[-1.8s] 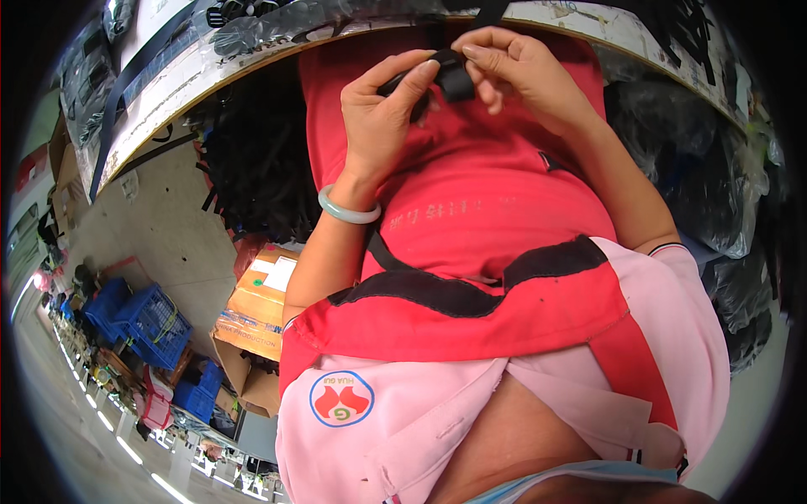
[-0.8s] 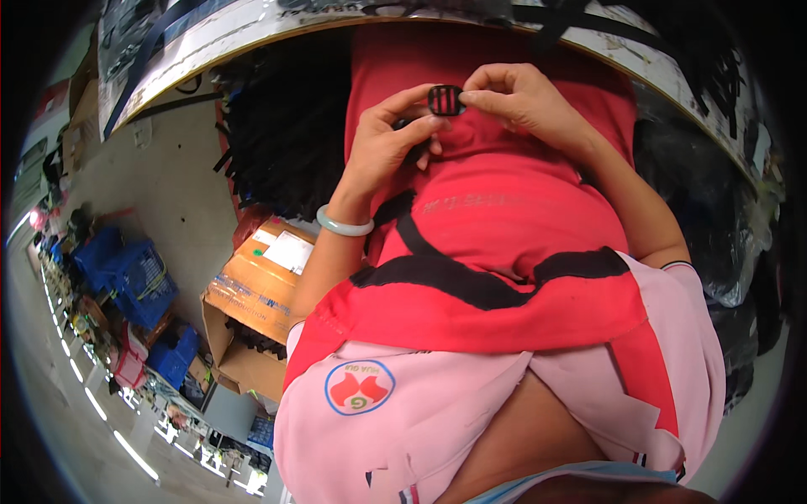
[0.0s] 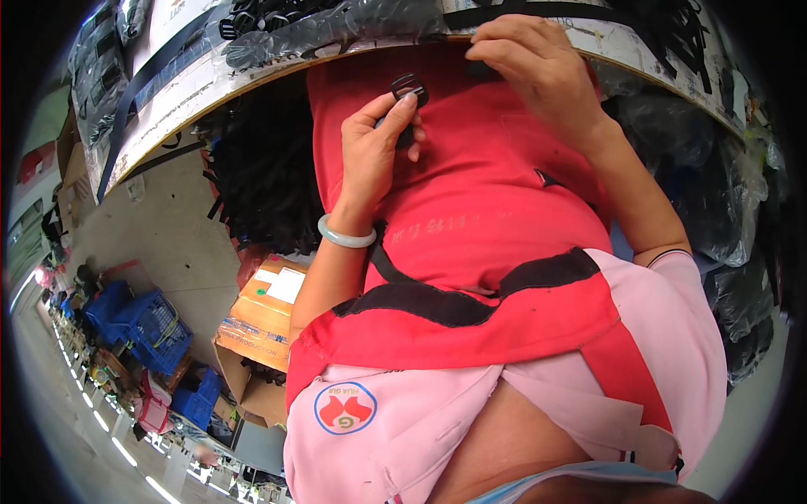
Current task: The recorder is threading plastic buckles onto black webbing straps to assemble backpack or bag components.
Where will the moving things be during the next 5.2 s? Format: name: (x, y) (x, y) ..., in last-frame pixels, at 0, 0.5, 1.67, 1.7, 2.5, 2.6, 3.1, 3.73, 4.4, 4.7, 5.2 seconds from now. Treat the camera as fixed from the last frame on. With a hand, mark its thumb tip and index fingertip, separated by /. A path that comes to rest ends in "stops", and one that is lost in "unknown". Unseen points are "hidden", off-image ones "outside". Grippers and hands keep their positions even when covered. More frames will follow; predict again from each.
black plastic buckle: (409, 89) (428, 90) (436, 87) (435, 85) (433, 82) (437, 83) (409, 132) hidden hidden hidden hidden
black webbing strap: (485, 66) (505, 133) (489, 128) (488, 127) (453, 107) (453, 107) (411, 107) hidden hidden hidden hidden
black plastic buckle: hidden hidden hidden hidden hidden hidden hidden (334, 130) (402, 107) (398, 93) (408, 90)
black webbing strap: hidden hidden hidden hidden hidden hidden hidden (436, 90) (467, 125) (463, 125) (459, 121)
left hand: (408, 97)/(421, 103) (424, 97)/(431, 100) (436, 105)/(432, 92) (436, 104)/(431, 91) (427, 87)/(431, 77) (432, 91)/(434, 78) (393, 142)/(403, 139) (325, 143)/(323, 123) (410, 113)/(413, 87) (402, 101)/(404, 94) (409, 107)/(402, 94)
right hand: (497, 61)/(474, 50) (468, 92)/(467, 83) (449, 77)/(438, 62) (446, 80)/(438, 63) (452, 94)/(454, 79) (449, 91)/(454, 71) (428, 78)/(427, 87) (444, 92)/(436, 88) (431, 85)/(411, 96) (426, 97)/(429, 107) (426, 74)/(418, 80)

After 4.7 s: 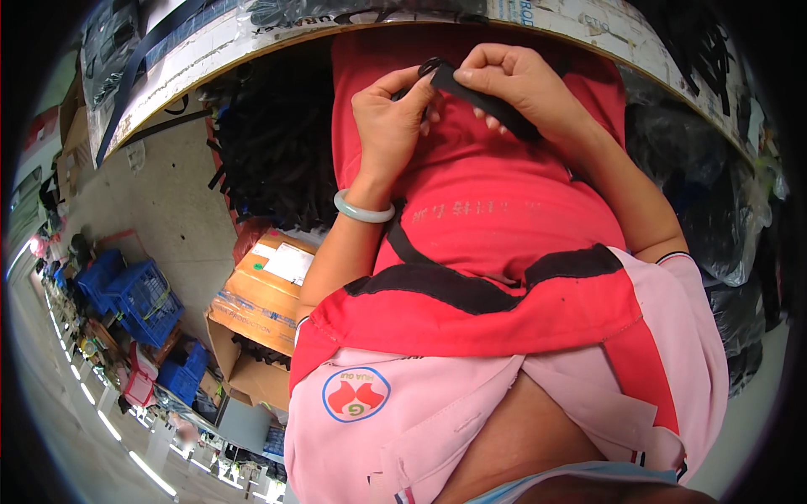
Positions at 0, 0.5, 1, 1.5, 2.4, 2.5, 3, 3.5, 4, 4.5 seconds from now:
black plastic buckle: (431, 69) (442, 66) (458, 63) (459, 66) hidden hidden hidden hidden hidden hidden
black webbing strap: (497, 108) (491, 105) (478, 80) (471, 93) hidden hidden hidden hidden hidden hidden
black webbing strap: hidden hidden hidden hidden outside outside (443, 102) (503, 97) (499, 108) (499, 109)
black plastic buckle: hidden hidden hidden hidden hidden hidden (413, 92) (450, 75) (436, 66) (444, 72)
left hand: (435, 77)/(436, 71) (441, 84)/(435, 71) (443, 65)/(451, 57) (448, 73)/(451, 66) (247, 160)/(241, 145) (303, 127)/(299, 107) (407, 78)/(419, 77) (429, 84)/(441, 64) (439, 73)/(441, 71) (442, 82)/(438, 68)
right hand: (463, 75)/(463, 86) (464, 53)/(453, 59) (475, 78)/(475, 67) (474, 85)/(491, 99) outside outside (455, 109)/(437, 92) (467, 55)/(457, 65) (458, 71)/(457, 77) (464, 74)/(465, 84)

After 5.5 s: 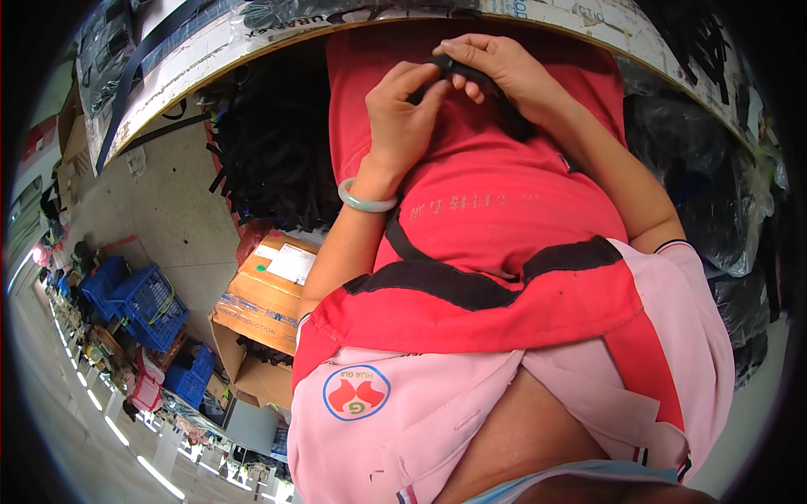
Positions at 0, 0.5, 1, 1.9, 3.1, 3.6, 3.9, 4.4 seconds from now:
black webbing strap: (499, 101) (502, 107) (469, 87) (435, 100) hidden hidden hidden hidden
black plastic buckle: (441, 64) (432, 52) (433, 52) (421, 125) hidden hidden hidden hidden
black plastic buckle: hidden (428, 96) (421, 100) hidden (436, 70) (422, 54) (438, 56) (443, 52)
left hand: (442, 80)/(440, 66) (414, 58)/(440, 62) (431, 57)/(437, 51) (403, 122)/(413, 116) (443, 75)/(443, 73) (436, 61)/(432, 51) (446, 72)/(443, 53) (441, 72)/(439, 60)
right hand: (453, 45)/(442, 48) (450, 59)/(437, 41) (462, 53)/(462, 48) (434, 86)/(442, 97) (467, 59)/(455, 63) (471, 44)/(467, 58) (463, 54)/(463, 69) (464, 45)/(460, 61)

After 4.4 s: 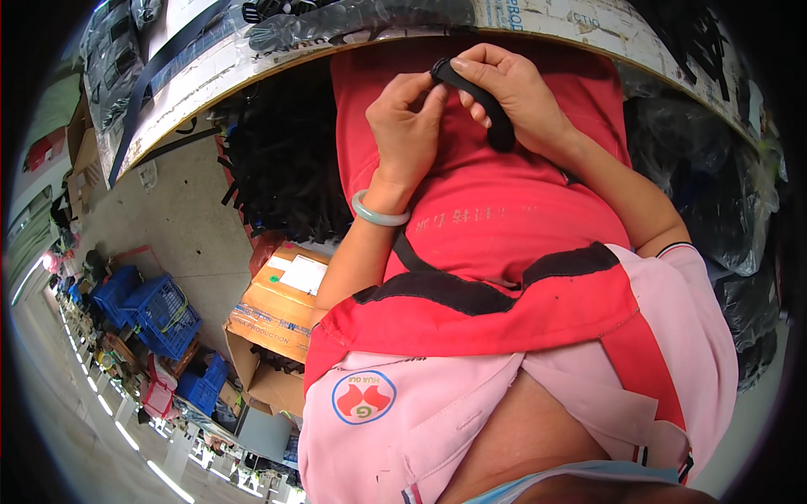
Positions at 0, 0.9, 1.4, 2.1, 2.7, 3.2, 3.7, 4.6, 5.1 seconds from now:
black plastic buckle: (441, 69) (448, 73) (454, 88) (443, 110) (383, 148) hidden hidden hidden hidden
black webbing strap: (494, 111) (469, 107) (459, 110) (445, 137) (391, 125) hidden hidden hidden hidden
handful of black plastic buckles: hidden hidden hidden hidden hidden hidden outside outside (392, 84)
left hand: (441, 89)/(438, 77) (437, 82)/(440, 69) (438, 94)/(441, 82) (426, 117)/(428, 105) (368, 152)/(372, 139) (312, 132)/(296, 107) outside outside (380, 47)/(399, 46)
right hand: (461, 62)/(458, 77) (464, 89)/(485, 106) (465, 82)/(471, 101) (444, 88)/(450, 96) (397, 96)/(403, 101) (437, 109)/(438, 114) (446, 102)/(443, 102) (434, 34)/(429, 26) (462, 19)/outside

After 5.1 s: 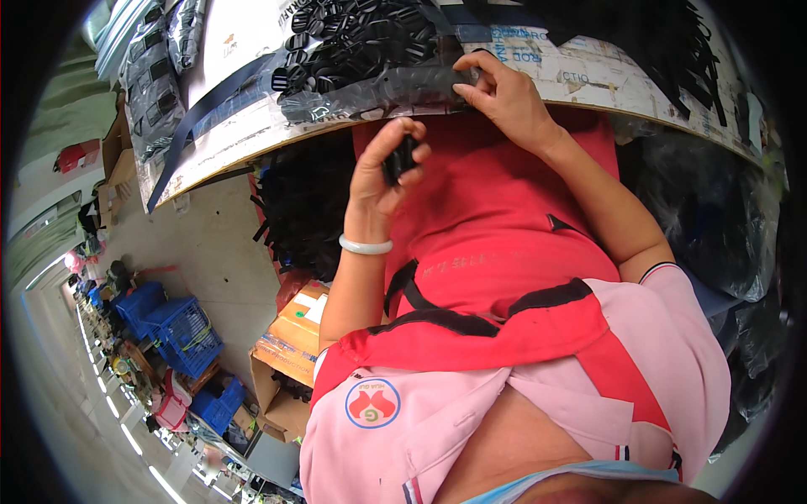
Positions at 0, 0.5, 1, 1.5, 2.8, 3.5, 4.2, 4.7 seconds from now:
handful of black plastic buckles: (401, 159) (452, 168) (465, 167) (477, 151) (473, 176) (472, 182) (468, 170) (445, 146)
black plastic buckle: (469, 77) (506, 62) (514, 57) (481, 101) (498, 152) (493, 154) (486, 142) (478, 120)
bundle of black webbing straps: (637, 35) (637, 35) (637, 35) (637, 35) outside (607, 3) (614, 73) (614, 73)
left hand: (390, 125)/(406, 124) (461, 138)/(467, 134) (480, 138)/(486, 133) (488, 122)/(492, 113) (494, 157)/(497, 157) (492, 160)/(495, 160) (482, 150)/(486, 149) (477, 135)/(473, 125)
right hand: (461, 91)/(461, 63) (494, 68)/(499, 52) (512, 67)/(515, 42) (499, 105)/(494, 114) outside (517, 17)/outside (636, 57)/(621, 34) (503, 125)/(498, 136)

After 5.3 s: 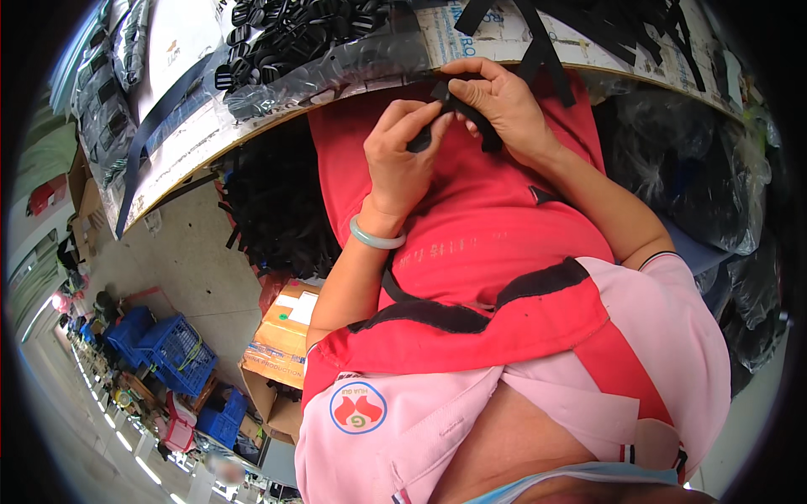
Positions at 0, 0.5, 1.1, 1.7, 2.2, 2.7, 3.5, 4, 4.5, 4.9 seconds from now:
handful of black plastic buckles: (420, 140) (422, 138) (402, 135) (255, 262) (385, 203) (383, 167) (407, 173) (396, 152) (400, 153) (411, 153)
black plastic buckle: (446, 100) (439, 95) (440, 103) (281, 232) hidden hidden hidden hidden hidden hidden
black webbing strap: (480, 123) (462, 105) (451, 121) (335, 193) hidden hidden hidden hidden hidden hidden
black plastic buckle: hidden hidden hidden hidden (385, 158) (424, 150) (415, 135) (431, 122) (429, 122) (438, 116)
black webbing strap: hidden hidden hidden hidden hidden hidden hidden (465, 175) (467, 146) (460, 139)
left hand: (446, 119)/(440, 103) (426, 101)/(432, 95) (429, 112)/(428, 102) (268, 241)/(268, 230) (397, 171)/(398, 151) (412, 154)/(410, 131) (412, 143)/(420, 137) (427, 138)/(430, 129) (430, 136)/(426, 124) (430, 131)/(426, 116)
right hand: (456, 82)/(444, 77) (472, 100)/(463, 87) (452, 111)/(453, 86) (425, 106)/(428, 117) (396, 154)/(399, 158) (423, 131)/(423, 144) (589, 78)/(565, 55) (458, 164)/(455, 170) (455, 122)/(447, 137) (458, 111)/(450, 123)

